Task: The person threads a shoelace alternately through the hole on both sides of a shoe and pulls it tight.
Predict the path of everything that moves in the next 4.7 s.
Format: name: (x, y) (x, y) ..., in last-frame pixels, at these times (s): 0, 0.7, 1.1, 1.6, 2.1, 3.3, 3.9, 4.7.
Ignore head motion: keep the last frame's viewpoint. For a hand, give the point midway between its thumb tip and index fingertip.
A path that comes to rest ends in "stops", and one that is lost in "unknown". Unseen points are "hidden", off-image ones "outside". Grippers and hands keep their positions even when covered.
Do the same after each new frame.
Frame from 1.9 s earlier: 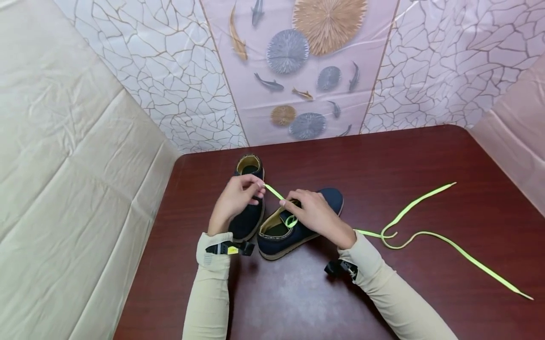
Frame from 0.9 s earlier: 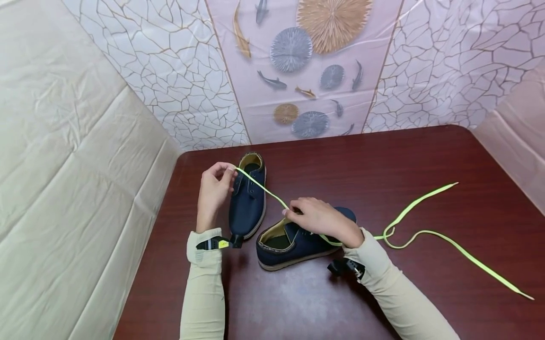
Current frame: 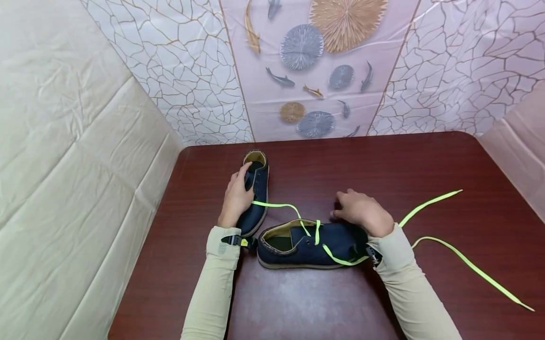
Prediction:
navy blue shoe: (253, 194) (263, 199) stops
neon yellow shoelace: (427, 237) (427, 237) (427, 237) (427, 237) (427, 237) (440, 243) (414, 240) (414, 240)
left hand: (258, 172) (266, 183) (278, 189) (283, 190) stops
right hand: (338, 210) (343, 212) (357, 205) (356, 208) unknown

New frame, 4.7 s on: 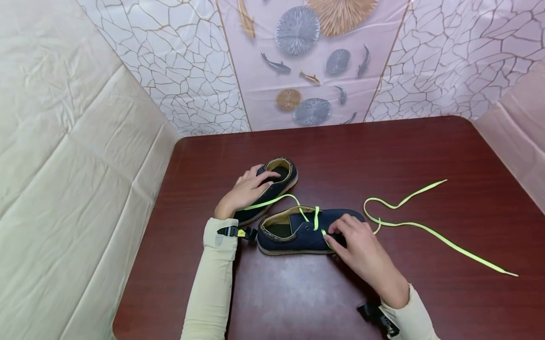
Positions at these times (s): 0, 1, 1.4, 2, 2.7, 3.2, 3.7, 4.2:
right hand: (332, 236) (334, 235) (333, 239) (363, 238) (357, 241) (337, 214) (324, 217) (328, 212)

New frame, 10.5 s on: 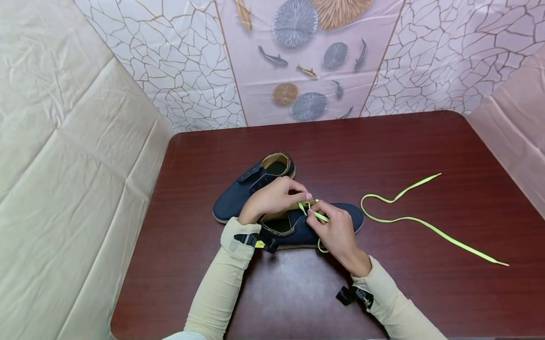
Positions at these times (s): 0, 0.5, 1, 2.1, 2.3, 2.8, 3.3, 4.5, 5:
left hand: (316, 198) (316, 199) (317, 200) (309, 202) (316, 201) (316, 203) (309, 200) (319, 197) (317, 212)
right hand: (315, 214) (317, 216) (318, 217) (316, 215) (316, 211) (316, 210) (312, 209) (314, 203) (325, 215)

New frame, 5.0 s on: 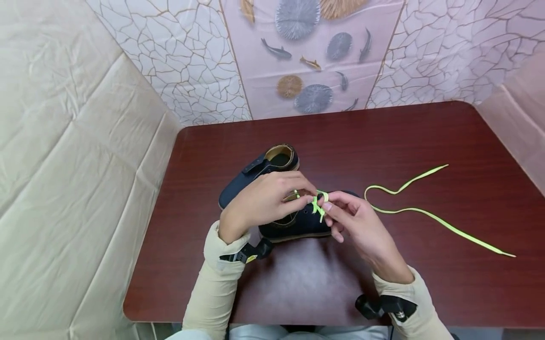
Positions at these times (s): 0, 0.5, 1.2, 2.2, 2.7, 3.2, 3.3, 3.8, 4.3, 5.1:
neon yellow shoelace: (318, 203) (315, 200) (305, 194) stops
left hand: (317, 202) (308, 212) (311, 214) stops
right hand: (326, 205) (328, 212) (314, 198) (311, 205) stops

